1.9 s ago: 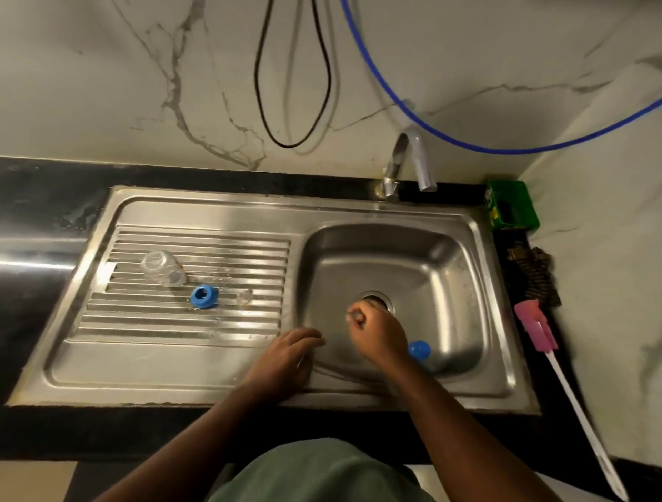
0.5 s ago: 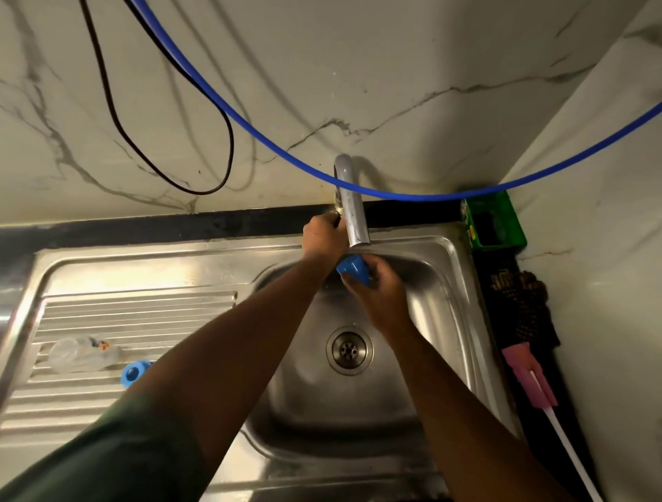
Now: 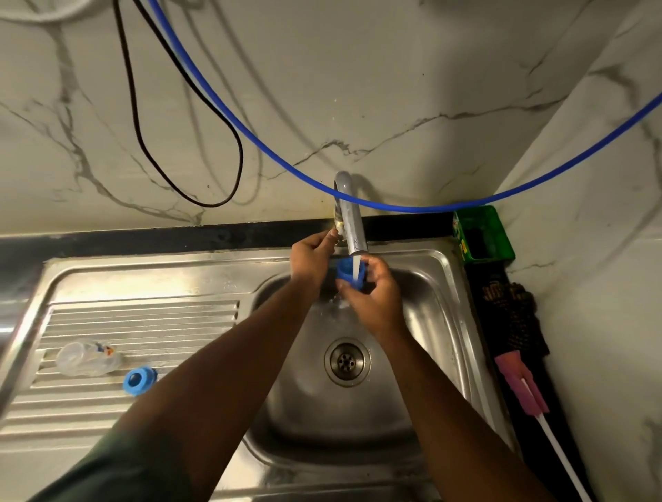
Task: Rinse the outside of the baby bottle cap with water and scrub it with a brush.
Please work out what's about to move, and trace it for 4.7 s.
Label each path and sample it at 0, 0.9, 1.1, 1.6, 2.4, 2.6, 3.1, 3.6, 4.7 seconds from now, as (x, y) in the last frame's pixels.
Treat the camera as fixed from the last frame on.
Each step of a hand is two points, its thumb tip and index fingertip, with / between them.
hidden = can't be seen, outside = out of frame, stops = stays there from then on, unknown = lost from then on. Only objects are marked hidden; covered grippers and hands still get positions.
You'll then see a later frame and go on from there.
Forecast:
blue dome bottle cap: (350, 272) (352, 294) (347, 319) (353, 365) (374, 385) (344, 386) (301, 367) (313, 376) (322, 368)
pink sponge brush with white handle: (523, 384) (523, 384) (523, 384) (523, 384) (396, 376) (370, 382) (329, 369) (332, 374) (340, 362)
left hand: (335, 232)/(339, 235) (356, 246)/(351, 233) (349, 250)/(346, 245) (351, 349)/(358, 354) (361, 352)/(373, 360) (342, 350)/(346, 364) (302, 332)/(306, 351) (312, 342)/(321, 361) (316, 333)/(324, 349)
right hand: (336, 285)/(350, 260) (337, 301)/(349, 277) (334, 320)/(348, 298) (343, 378)/(352, 349) (392, 382)/(388, 355) (356, 386)/(361, 360) (326, 384)/(329, 360) (335, 376)/(340, 362) (336, 367)/(344, 346)

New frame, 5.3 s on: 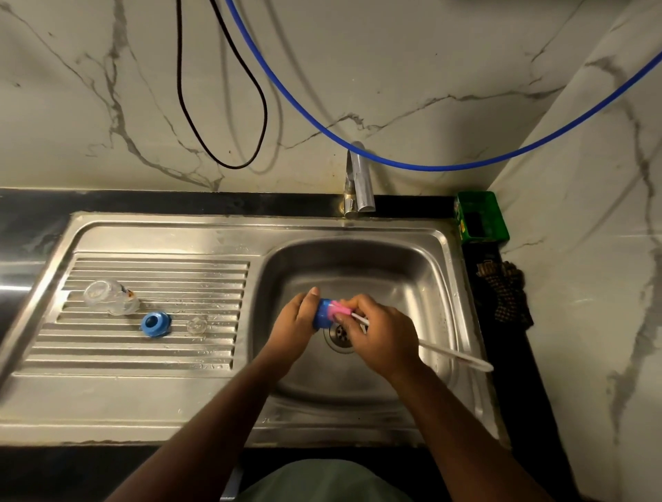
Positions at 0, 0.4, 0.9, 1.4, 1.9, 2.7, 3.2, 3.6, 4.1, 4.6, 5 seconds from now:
blue dome bottle cap: (323, 314) (317, 309) (315, 303) (330, 308) (328, 306) (332, 294) (328, 298) (345, 305) (365, 313) (390, 326) (364, 306)
pink sponge brush with white handle: (340, 311) (330, 318) (338, 303) (343, 313) (343, 311) (345, 301) (345, 305) (363, 307) (420, 311) (497, 338) (495, 339)
left hand: (318, 290)/(327, 307) (311, 286)/(322, 304) (310, 279)/(322, 297) (322, 283)/(330, 302) (321, 283)/(329, 300) (327, 270)/(336, 292) (325, 273)/(332, 295) (344, 286)/(345, 302) (369, 333)/(364, 299) (393, 348)/(389, 319) (370, 325)/(363, 298)
right hand: (338, 316)/(345, 309) (333, 325)/(336, 313) (349, 318)/(350, 305) (349, 321)/(350, 309) (343, 314)/(345, 302) (348, 309)/(353, 299) (352, 312)/(354, 300) (366, 317)/(367, 309) (434, 324)/(437, 316) (491, 362)/(513, 349) (378, 340)/(394, 303)

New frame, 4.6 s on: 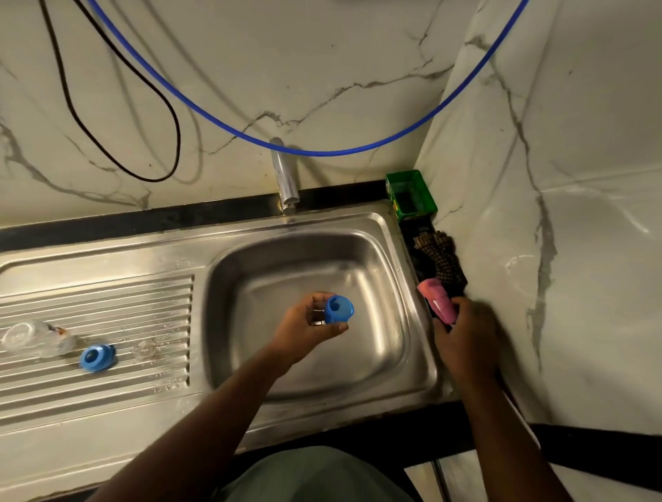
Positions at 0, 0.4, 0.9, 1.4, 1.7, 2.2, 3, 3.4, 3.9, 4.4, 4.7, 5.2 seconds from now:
blue dome bottle cap: (338, 309) (312, 296) (299, 263) (290, 243) (288, 242) (286, 248) (282, 236) (302, 250) (293, 234) (295, 250) (294, 239) (287, 237)
left hand: (344, 329)/(336, 304) (319, 312)/(309, 288) (287, 245)/(280, 243) (287, 202)/(288, 205) (279, 214)/(289, 227) (277, 228)/(291, 246) (270, 216)/(292, 240) (293, 234)/(304, 245) (293, 237)/(292, 223) (287, 227)/(303, 245) (295, 236)/(299, 235) (286, 247)/(293, 245)
right hand: (437, 324)/(453, 308) (330, 325)/(340, 288) (289, 276)/(301, 255) (281, 253)/(292, 236) (279, 255)/(292, 230) (291, 259)/(302, 235) (283, 241)/(282, 239) (301, 220)/(299, 229) (306, 237)/(296, 227) (305, 226)/(298, 236) (304, 223)/(303, 228) (293, 233)/(285, 228)

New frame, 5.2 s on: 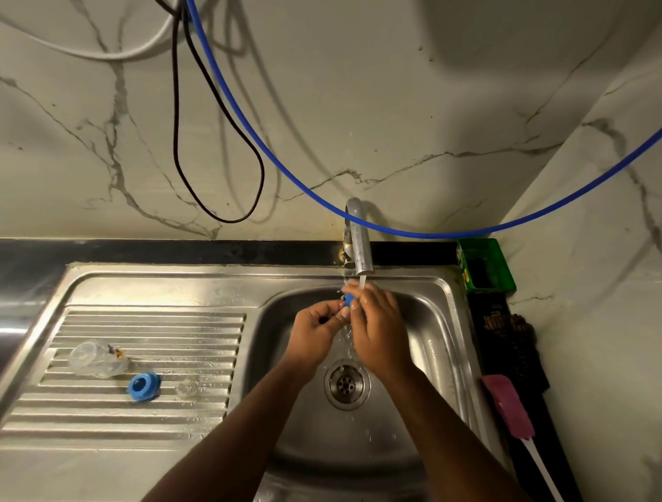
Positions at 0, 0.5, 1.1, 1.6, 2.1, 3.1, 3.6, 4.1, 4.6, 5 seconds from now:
blue dome bottle cap: (350, 301) (357, 308) (351, 304) (347, 300) (349, 307) (350, 298) (354, 307) (364, 308) (353, 315) (357, 309)
left hand: (347, 311)/(354, 310) (346, 312)/(356, 315) (343, 304)/(353, 305) (344, 304)/(354, 314) (336, 306)/(349, 312) (347, 304)/(357, 310) (357, 318)/(355, 321) (348, 298)/(358, 288) (349, 269)/(347, 251) (351, 267)/(351, 265)
right hand: (357, 300)/(348, 290) (365, 291)/(350, 296) (347, 289)/(336, 288) (354, 292)/(345, 286) (358, 280)/(349, 302) (361, 283)/(355, 289) (361, 292)/(349, 300) (351, 320)/(365, 293) (342, 326)/(359, 300) (344, 324)/(360, 295)

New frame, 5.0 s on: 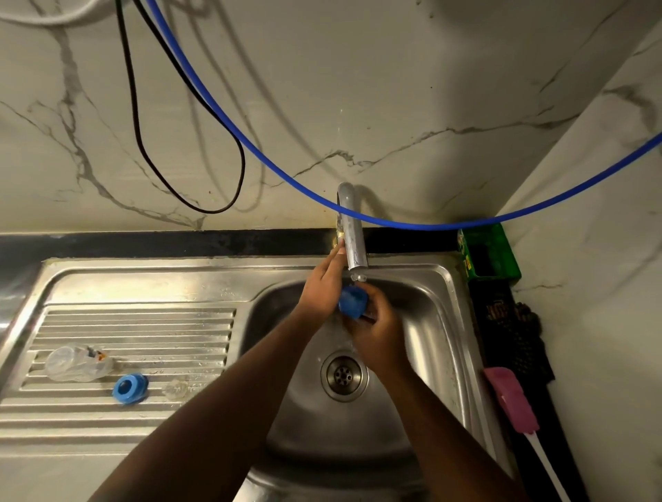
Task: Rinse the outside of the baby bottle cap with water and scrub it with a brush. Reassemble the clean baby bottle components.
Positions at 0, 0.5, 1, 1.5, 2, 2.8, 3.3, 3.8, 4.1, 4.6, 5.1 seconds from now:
blue dome bottle cap: (353, 301) (371, 390) (352, 392) (306, 417) (156, 477) (150, 472) stops
blue bottle screw ring: (130, 389) (130, 389) (130, 389) (130, 389) (130, 389) (129, 387) (174, 351) (185, 367) (145, 385) (138, 394) (120, 384)
clear silicone bottle nipple: (176, 390) (176, 390) (176, 390) (176, 390) (176, 390) (176, 390) (176, 390) (165, 379) (130, 387) (113, 395) (114, 397)
left hand: (344, 259)/(345, 255) (322, 351)/(315, 314) (254, 488)/(239, 434) (206, 495)/(185, 444) (95, 481)/(105, 455) (103, 432)/(93, 417) (140, 411)/(143, 387) (156, 387)/(159, 370) (124, 403)/(128, 376) (90, 409)/(97, 385) (74, 406)/(94, 389)
right hand: (338, 319)/(355, 288) (360, 397)/(369, 378) (345, 410)/(361, 391) (292, 432)/(313, 411) outside/(156, 460) (106, 408)/(110, 373) (143, 364)/(160, 347) (160, 376)/(172, 361) (112, 413)/(127, 376) (101, 424)/(122, 384) (93, 419)/(111, 390)

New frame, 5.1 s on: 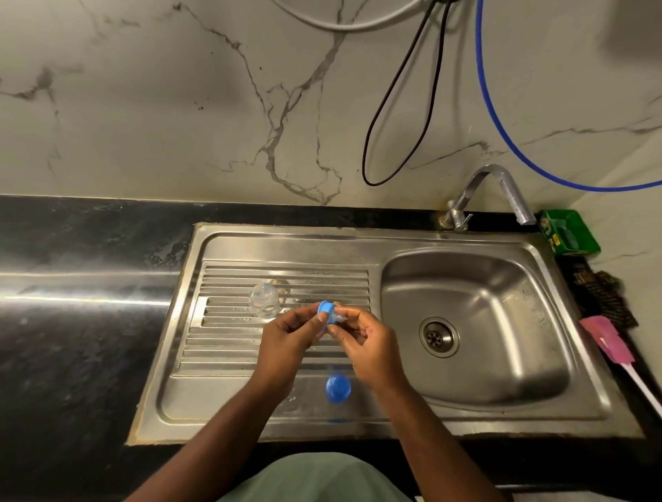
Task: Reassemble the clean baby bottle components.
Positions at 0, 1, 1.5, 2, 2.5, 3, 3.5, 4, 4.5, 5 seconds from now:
clear silicone bottle nipple: (337, 317) (349, 324) (346, 323) (344, 322) (345, 322) (344, 321) (342, 319) (336, 322) (335, 315) (339, 323)
left hand: (322, 317)/(327, 308) (345, 321)/(348, 311) (338, 324)/(348, 311) (335, 328)/(342, 317) (334, 336)/(335, 306) (341, 333)/(338, 307) (330, 327)/(336, 304) (323, 327)/(328, 309) (322, 319)/(327, 299) (331, 325)/(335, 312)
right hand: (332, 329)/(337, 310) (356, 323)/(355, 323) (348, 327)/(346, 318) (347, 317)/(349, 322) (341, 322)/(340, 317) (343, 316)/(347, 322) (349, 307)/(346, 315) (337, 328)/(338, 315) (336, 321)/(339, 309) (341, 328)/(341, 318)

